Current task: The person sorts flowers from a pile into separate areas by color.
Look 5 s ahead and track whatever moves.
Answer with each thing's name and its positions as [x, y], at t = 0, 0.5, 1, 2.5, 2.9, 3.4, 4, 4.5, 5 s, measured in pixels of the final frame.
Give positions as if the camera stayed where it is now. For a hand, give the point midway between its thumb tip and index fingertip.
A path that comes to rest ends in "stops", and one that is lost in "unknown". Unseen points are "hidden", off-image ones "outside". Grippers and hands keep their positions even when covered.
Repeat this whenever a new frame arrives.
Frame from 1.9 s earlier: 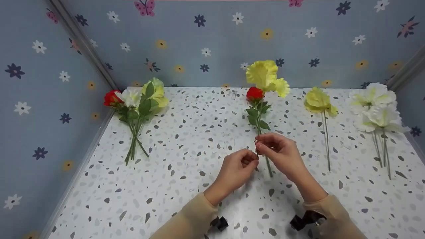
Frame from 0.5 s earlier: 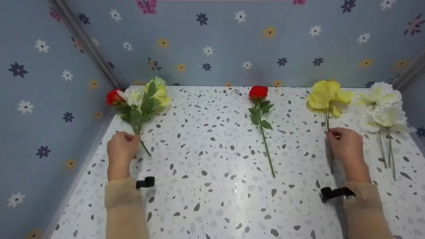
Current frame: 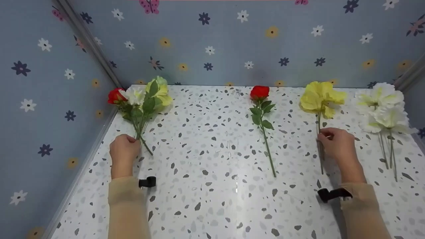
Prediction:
white flower: [135, 100] [135, 102] [128, 96] [264, 99] [273, 101] [281, 98] [276, 90] [342, 70] [396, 101]
left hand: [132, 139] [132, 140] [133, 130] [251, 153] [253, 158] [251, 156] [250, 156] [192, 127] [143, 127]
right hand: [314, 129] [311, 130] [311, 130] [254, 135] [258, 134] [259, 133] [262, 131] [335, 111] [391, 132]

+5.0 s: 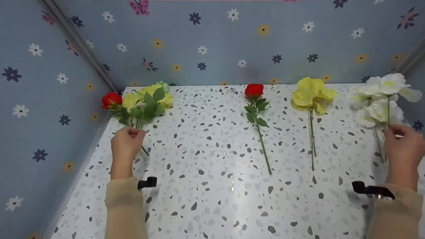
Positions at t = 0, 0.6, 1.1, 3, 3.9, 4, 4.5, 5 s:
white flower: [388, 95] [376, 104] [370, 106] hidden [357, 109] stops
yellow flower: [159, 103] [159, 103] [159, 103] [144, 94] [210, 69] [227, 77] [257, 92] [274, 86]
left hand: [138, 129] [129, 134] [128, 139] [147, 128] [219, 133] [228, 139] [245, 155] [246, 158]
right hand: [385, 125] [380, 134] [377, 137] unknown

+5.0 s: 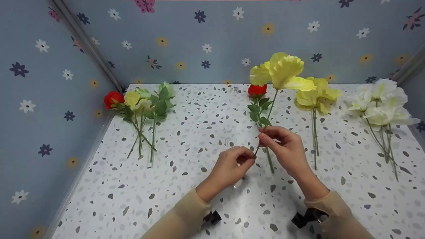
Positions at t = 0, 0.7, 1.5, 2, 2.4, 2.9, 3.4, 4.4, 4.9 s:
yellow flower: [278, 84] [274, 78] [321, 53] [321, 85] [316, 89] stops
pale green rose with leaves: [157, 111] [157, 111] [157, 111] [157, 111] [157, 111] [157, 111] [158, 111] [153, 89] [159, 68]
left hand: [249, 156] [249, 153] [209, 132] [159, 127] [146, 129] [143, 134] [151, 142] [156, 127] [173, 118]
right hand: [255, 132] [250, 137] [304, 109] [316, 118] [309, 122] [309, 120] [309, 120] [307, 121] [312, 113]

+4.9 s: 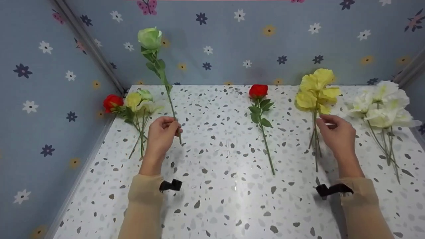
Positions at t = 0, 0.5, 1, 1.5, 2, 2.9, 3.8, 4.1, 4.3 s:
pale green rose with leaves: [161, 70] [214, 68] [261, 90] [262, 93] [267, 92] [260, 86] [224, 109] stops
left hand: [174, 119] [222, 130] [245, 148] [249, 152] [252, 158] [220, 139] [137, 141] [137, 145] [137, 146]
right hand: [313, 114] [274, 119] [249, 133] [250, 136] [253, 134] [244, 131] [222, 135] stops

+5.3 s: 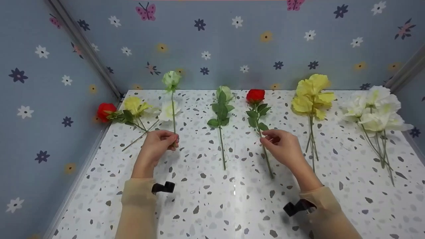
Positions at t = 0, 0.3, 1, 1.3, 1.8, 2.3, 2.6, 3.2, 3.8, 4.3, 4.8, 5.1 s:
pale green rose with bare stem: [172, 92] [200, 73] [260, 87] [267, 89] [275, 84] [273, 79] [247, 86] [220, 103] [214, 111] stops
red rose with leaves: [122, 118] [122, 118] [122, 118] [122, 118] [122, 118] [122, 118] [122, 118] [122, 118] [123, 120] [126, 107] [142, 69] [203, 64]
left hand: [173, 133] [204, 134] [243, 155] [246, 160] [248, 161] [242, 154] [199, 130] [149, 128] [152, 134] [146, 121] [171, 113] [212, 126]
right hand: [256, 134] [262, 131] [245, 140] [246, 140] [250, 136] [247, 133] [235, 132] [219, 138] [216, 142] [219, 138] [246, 131] [255, 130]

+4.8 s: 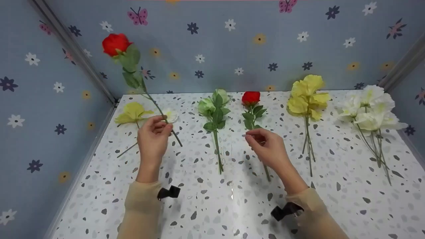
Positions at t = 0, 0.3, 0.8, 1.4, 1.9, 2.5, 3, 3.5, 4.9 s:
red rose with leaves: [134, 75] [196, 69] [247, 95] [256, 98] [262, 92] [267, 88] [265, 111] [265, 115] [263, 117]
left hand: [166, 118] [207, 130] [242, 155] [246, 165] [242, 160] [226, 151] [173, 135] [128, 140] [123, 152]
right hand: [242, 134] [251, 133] [243, 139] [246, 139] [248, 137] [255, 133] [259, 138] [257, 144] [256, 146]

